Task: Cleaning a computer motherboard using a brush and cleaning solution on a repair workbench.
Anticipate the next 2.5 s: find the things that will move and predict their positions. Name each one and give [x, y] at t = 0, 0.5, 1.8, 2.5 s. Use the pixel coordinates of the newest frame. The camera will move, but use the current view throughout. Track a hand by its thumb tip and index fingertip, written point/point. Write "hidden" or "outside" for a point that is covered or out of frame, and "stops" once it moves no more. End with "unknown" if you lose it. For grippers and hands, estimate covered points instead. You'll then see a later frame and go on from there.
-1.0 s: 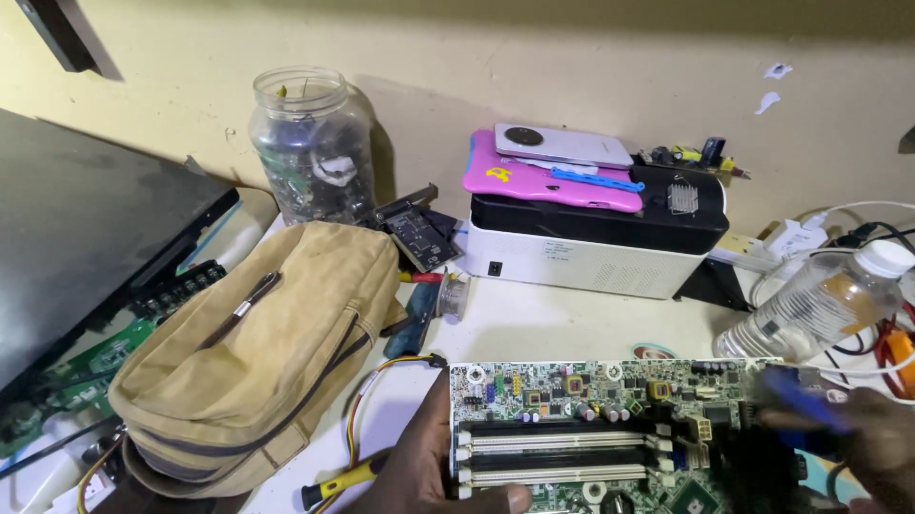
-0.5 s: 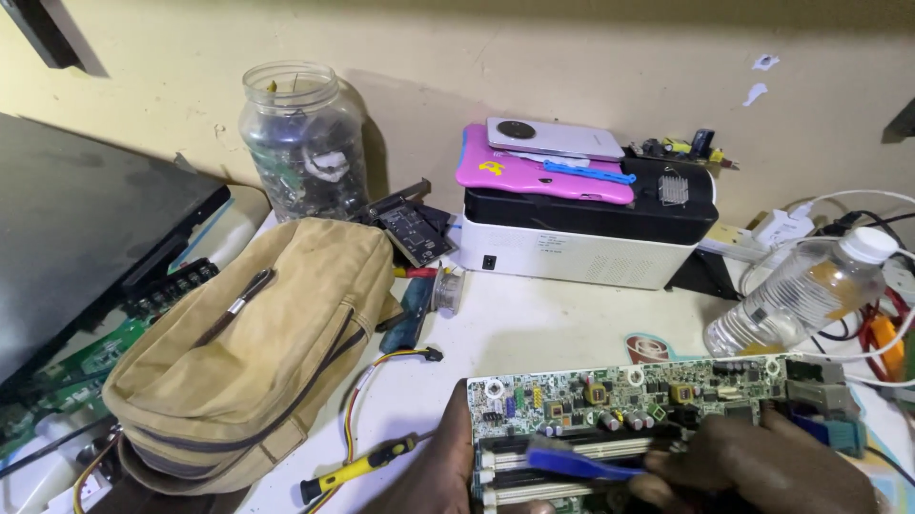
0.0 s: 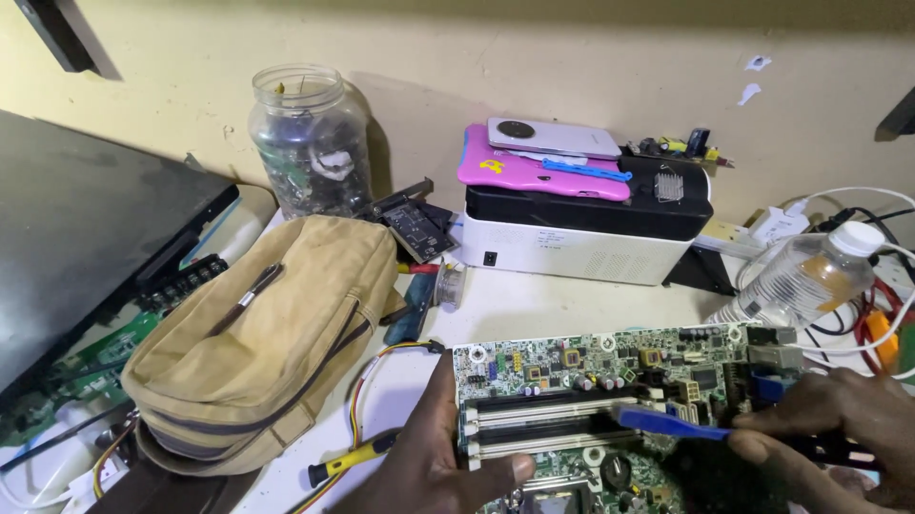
green computer motherboard: [626, 435] [620, 432] [632, 429] [606, 420]
blue toothbrush: [712, 433] [691, 419] [662, 326] [641, 259]
left hand: [527, 445]/[455, 343] [527, 444]/[450, 350] [544, 441]/[491, 318] [527, 426]/[461, 316]
right hand: [735, 440]/[727, 423] [730, 438]/[712, 391] [683, 328]/[705, 316] [659, 267]/[687, 263]

